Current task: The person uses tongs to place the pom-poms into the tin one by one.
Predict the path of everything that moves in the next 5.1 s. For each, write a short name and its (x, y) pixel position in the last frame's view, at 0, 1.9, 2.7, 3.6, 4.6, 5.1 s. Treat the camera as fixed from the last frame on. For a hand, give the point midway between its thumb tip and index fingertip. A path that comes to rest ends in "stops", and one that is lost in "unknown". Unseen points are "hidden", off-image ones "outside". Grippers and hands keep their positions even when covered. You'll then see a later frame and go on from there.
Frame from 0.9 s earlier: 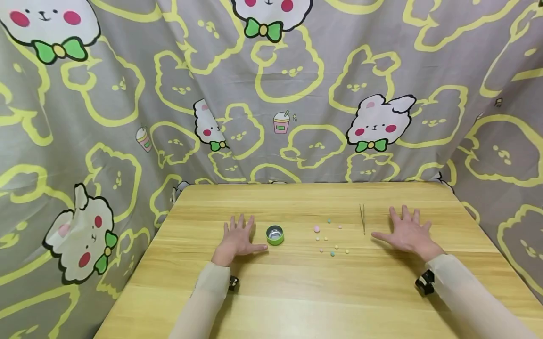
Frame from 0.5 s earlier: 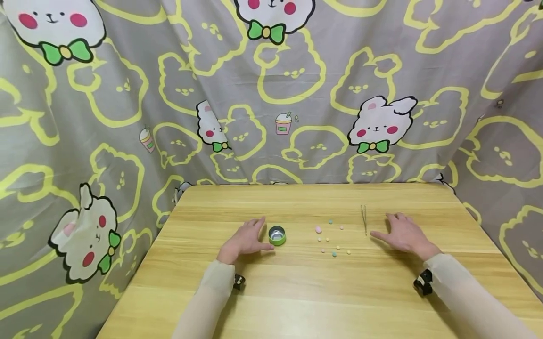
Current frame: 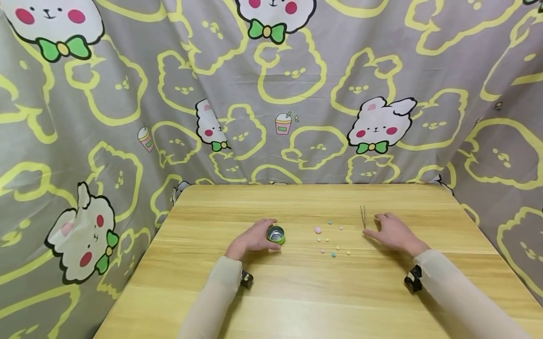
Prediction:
metal tweezers: (363, 219) (363, 214) (364, 219) (363, 228) (352, 229) (352, 228)
right hand: (372, 225) (367, 219) (372, 226) (369, 233) (358, 231) (357, 232)

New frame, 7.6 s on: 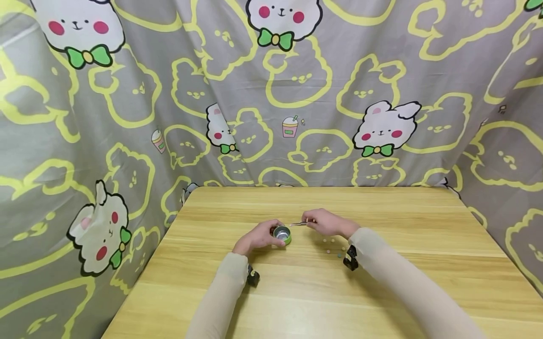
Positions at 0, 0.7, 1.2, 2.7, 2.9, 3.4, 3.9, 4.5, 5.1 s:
metal tweezers: (301, 223) (291, 228) (291, 226) (357, 232) (360, 240) (366, 246) (367, 247) (365, 250) (362, 246)
small pink pom-pom: (292, 224) (282, 231) hidden hidden hidden hidden hidden hidden hidden
right hand: (305, 226) (298, 229) (298, 228) (364, 235) (367, 242) (372, 250) (373, 251) (373, 254) (371, 250)

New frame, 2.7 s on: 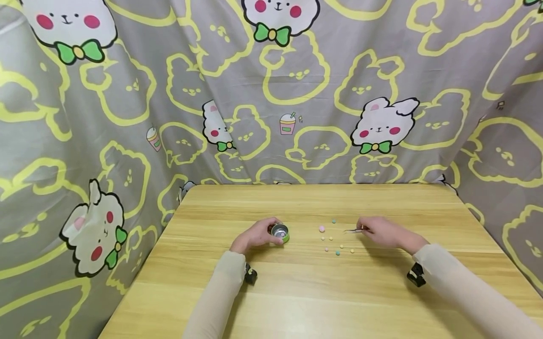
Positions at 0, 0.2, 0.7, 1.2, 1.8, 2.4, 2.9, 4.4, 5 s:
metal tweezers: (355, 230) (358, 238) (364, 244) (365, 244) (363, 248) (360, 244) (357, 236) (320, 217) (304, 218)
small yellow pom-pom: (351, 250) (351, 250) (351, 250) (351, 250) (352, 252) (349, 245) (347, 238) (309, 218) (293, 220)
right hand: (362, 232) (365, 240) (370, 247) (371, 248) (371, 252) (369, 247) (365, 240) (327, 220) (309, 220)

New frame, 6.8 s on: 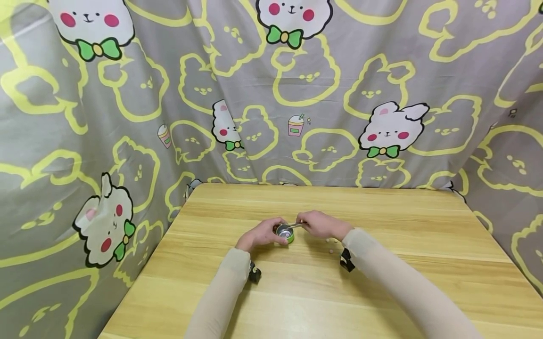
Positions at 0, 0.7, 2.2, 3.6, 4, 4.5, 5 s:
metal tweezers: (294, 226) (304, 221) (353, 232) (357, 245) stops
right hand: (300, 227) (310, 223) (359, 234) (363, 248) stops

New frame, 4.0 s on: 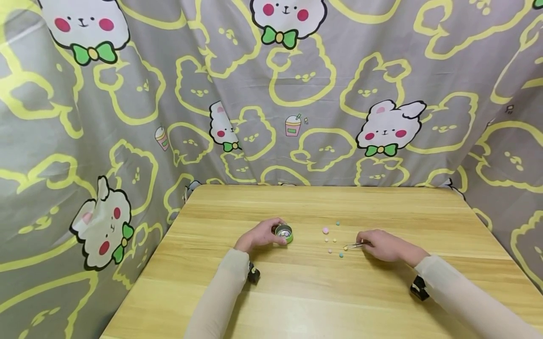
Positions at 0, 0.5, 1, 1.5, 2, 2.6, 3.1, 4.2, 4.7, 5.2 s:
metal tweezers: (356, 245) (356, 244) (357, 242) (358, 245) (357, 241) (349, 228) (340, 220) (310, 213) (297, 215) (294, 222)
small yellow pom-pom: (346, 248) (348, 246) (348, 245) (348, 248) (348, 245) (339, 230) (330, 222) (300, 215) (288, 217) (285, 225)
right hand: (361, 248) (362, 246) (364, 245) (365, 248) (365, 245) (355, 231) (344, 223) (315, 215) (302, 217) (299, 223)

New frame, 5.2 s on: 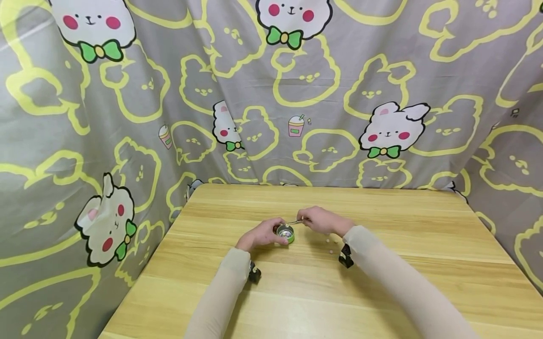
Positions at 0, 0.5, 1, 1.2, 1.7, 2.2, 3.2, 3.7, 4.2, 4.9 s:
metal tweezers: (296, 222) (295, 225) (299, 222) (306, 220) (326, 219) (343, 233) (353, 251) (353, 251) (357, 252) (356, 242)
teal pom-pom: (343, 256) (343, 256) (343, 256) (343, 256) (343, 256) (343, 256) (343, 256) (344, 255) (346, 255) (347, 245)
right hand: (301, 224) (300, 226) (305, 224) (311, 222) (331, 222) (350, 235) (360, 253) (360, 253) (363, 254) (364, 246)

